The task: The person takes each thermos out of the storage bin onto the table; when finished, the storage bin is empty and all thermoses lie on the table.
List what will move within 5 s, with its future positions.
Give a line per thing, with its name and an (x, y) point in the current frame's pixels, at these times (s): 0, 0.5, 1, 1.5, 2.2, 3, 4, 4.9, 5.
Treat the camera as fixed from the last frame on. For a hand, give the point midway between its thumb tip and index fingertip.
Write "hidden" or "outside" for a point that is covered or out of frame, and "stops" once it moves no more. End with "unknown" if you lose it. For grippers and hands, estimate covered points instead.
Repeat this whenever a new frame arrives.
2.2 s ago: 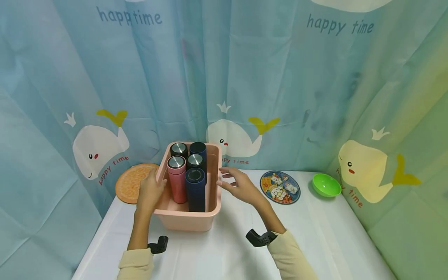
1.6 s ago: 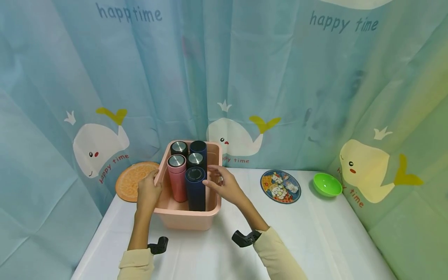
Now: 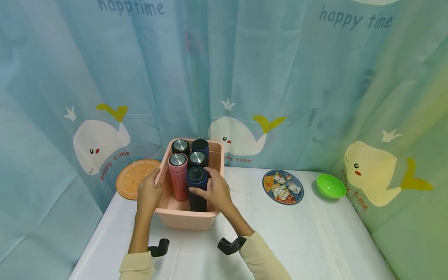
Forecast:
navy blue thermos: (198, 190) (198, 190) (202, 179) (220, 153) (241, 156) (243, 177) (238, 181) stops
right hand: (205, 179) (205, 178) (211, 163) (233, 133) (254, 137) (254, 160) (250, 166) stops

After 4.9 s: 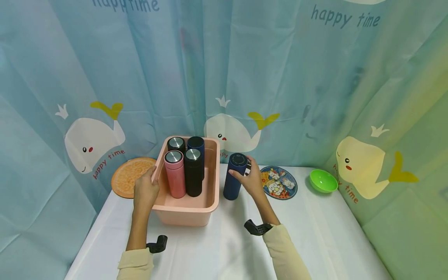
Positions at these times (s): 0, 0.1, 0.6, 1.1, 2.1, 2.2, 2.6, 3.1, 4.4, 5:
right hand: (247, 162) (247, 162) (248, 161) (248, 153) (219, 149) (216, 151) (211, 157) (208, 158) (203, 158) (203, 159)

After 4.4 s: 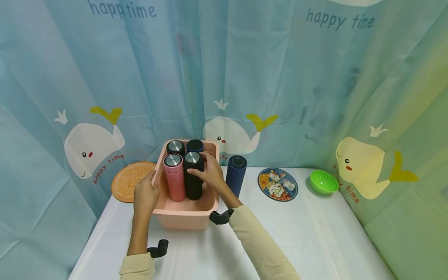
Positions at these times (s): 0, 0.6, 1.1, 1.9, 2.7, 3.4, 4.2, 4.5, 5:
black thermos with steel cap: (193, 177) (193, 176) (193, 176) (194, 177) (194, 178) (196, 172) (205, 158) (213, 163) (232, 171)
right hand: (203, 161) (202, 162) (203, 162) (202, 164) (201, 162) (202, 155) (215, 136) (224, 139) (245, 150)

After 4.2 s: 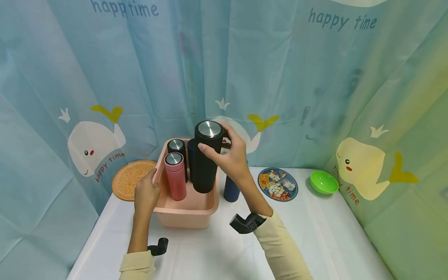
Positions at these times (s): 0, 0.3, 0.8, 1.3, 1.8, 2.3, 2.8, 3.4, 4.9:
black thermos with steel cap: (206, 157) (214, 163) (233, 171) (253, 179) (262, 180) (257, 181) (253, 179) stops
right hand: (216, 135) (225, 139) (245, 149) (268, 159) (276, 163) (271, 165) (266, 165) stops

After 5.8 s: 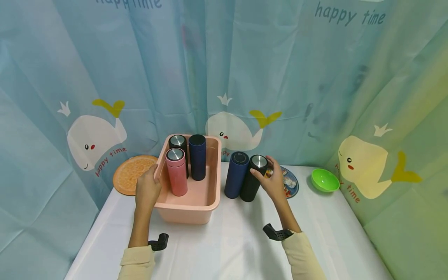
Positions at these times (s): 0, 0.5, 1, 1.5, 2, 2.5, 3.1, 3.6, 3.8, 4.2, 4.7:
right hand: (268, 163) (271, 160) (268, 151) (250, 143) (222, 149) (209, 158) (198, 158) (187, 158) stops

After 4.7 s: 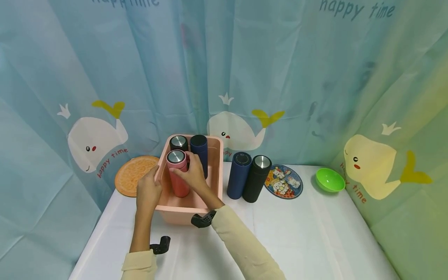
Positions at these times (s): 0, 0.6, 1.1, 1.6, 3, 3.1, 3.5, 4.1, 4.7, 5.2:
pink thermos with steel cap: (179, 174) (180, 174) (180, 176) (181, 177) (199, 155) (204, 155) (224, 158) (241, 170) (242, 188) (239, 193)
right hand: (186, 161) (187, 162) (187, 164) (187, 164) (206, 138) (212, 137) (234, 138) (252, 154) (253, 174) (251, 180)

